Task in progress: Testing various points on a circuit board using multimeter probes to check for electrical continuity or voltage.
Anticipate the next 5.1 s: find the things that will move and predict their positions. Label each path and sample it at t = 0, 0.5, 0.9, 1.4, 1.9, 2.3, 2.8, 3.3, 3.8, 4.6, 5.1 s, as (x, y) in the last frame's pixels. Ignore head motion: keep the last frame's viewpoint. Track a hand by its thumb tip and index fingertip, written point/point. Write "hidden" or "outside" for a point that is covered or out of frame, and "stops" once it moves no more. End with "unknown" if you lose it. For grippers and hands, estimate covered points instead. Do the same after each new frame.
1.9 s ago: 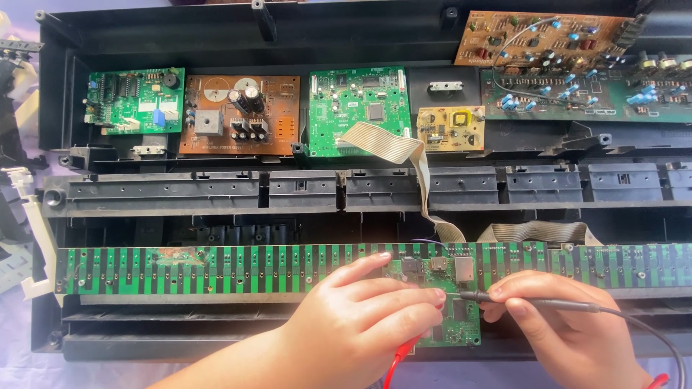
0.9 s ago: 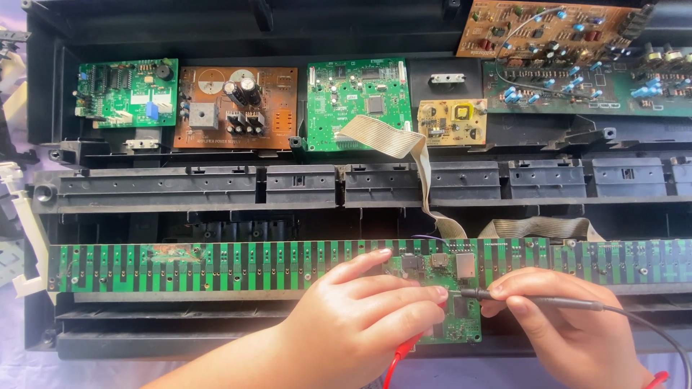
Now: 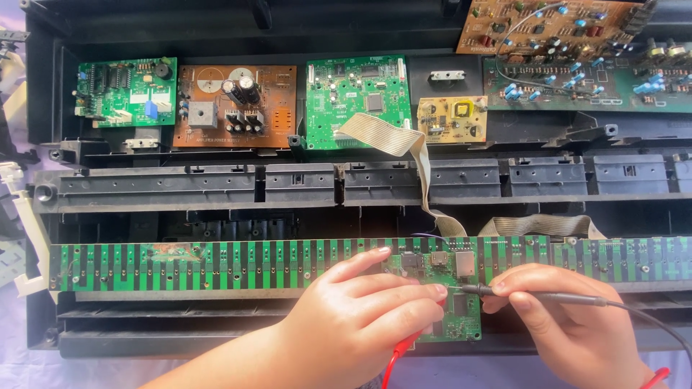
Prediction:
black multimeter probe: (531, 295) (520, 312) (479, 328) (475, 334) (474, 329) (474, 334) (472, 329) stops
right hand: (515, 294)/(499, 290) (513, 313)/(495, 312) (472, 355)/(474, 330) (468, 360)/(473, 340) stops

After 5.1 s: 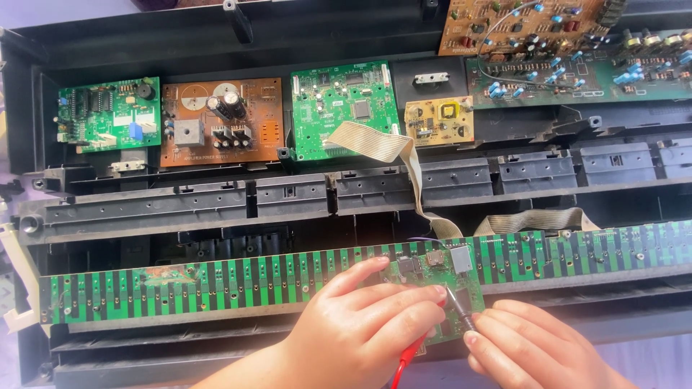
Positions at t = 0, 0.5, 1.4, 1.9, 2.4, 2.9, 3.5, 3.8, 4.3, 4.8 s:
black multimeter probe: (472, 330) (474, 329) (522, 333) (560, 260) (554, 271) (504, 313) (496, 327) (493, 335) (476, 329) (475, 336)
red multimeter probe: (413, 347) (413, 346) (412, 343) (412, 337) (404, 305) (393, 292) (394, 294) (390, 292) (394, 309) (395, 319)
left hand: (416, 316)/(429, 320) (417, 315)/(430, 318) (424, 318)/(433, 313) (427, 314)/(434, 316) (412, 300)/(425, 294) (401, 288)/(414, 280) (400, 288)/(410, 280) (397, 287)/(408, 280) (405, 295)/(405, 290) (406, 300)/(406, 293)
right hand: (467, 359)/(473, 338) (469, 361)/(474, 337) (516, 350)/(504, 319) (566, 256)/(543, 263) (558, 274)/(535, 269) (502, 322)/(483, 300) (488, 335)/(471, 310) (481, 342)/(465, 317) (470, 341)/(455, 312) (472, 355)/(457, 323)

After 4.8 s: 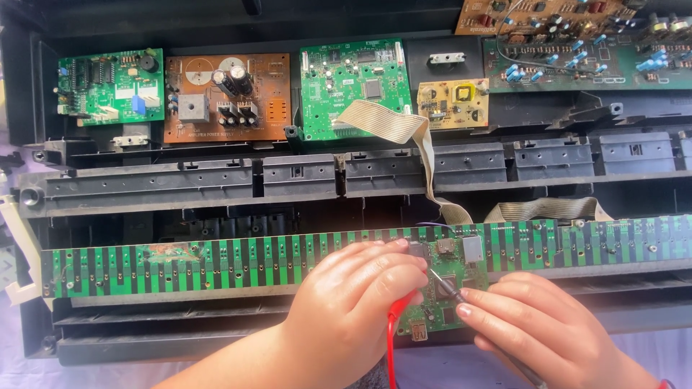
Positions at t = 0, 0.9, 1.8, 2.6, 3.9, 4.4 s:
black multimeter probe: (482, 323) (480, 326) (489, 337) (487, 350) (492, 342) (491, 348)
red multimeter probe: (403, 303) (404, 310) (418, 328) (409, 324) (419, 325) (429, 353)
left hand: (416, 285)/(416, 277) (412, 289)/(419, 285) (424, 319)/(429, 317) (415, 308)/(425, 303) (432, 311)/(431, 306) (430, 323)/(437, 328)
right hand: (478, 341)/(465, 310) (478, 349)/(462, 315) (500, 363)/(474, 327) (489, 380)/(472, 338) (488, 363)/(469, 324) (491, 380)/(472, 337)

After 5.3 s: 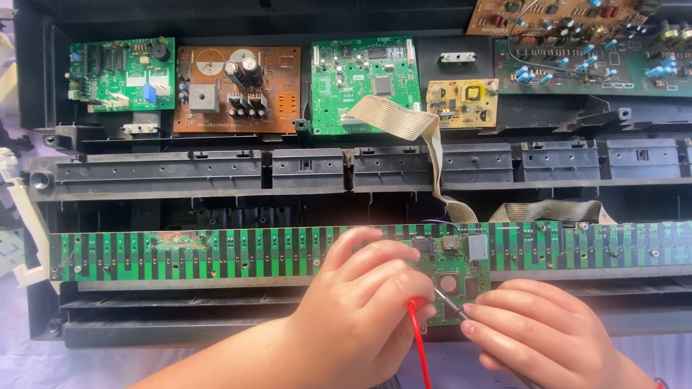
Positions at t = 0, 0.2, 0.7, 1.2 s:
right hand: (480, 359)/(467, 327) (484, 368)/(468, 331) (489, 375)/(472, 336) (492, 364)/(467, 326)

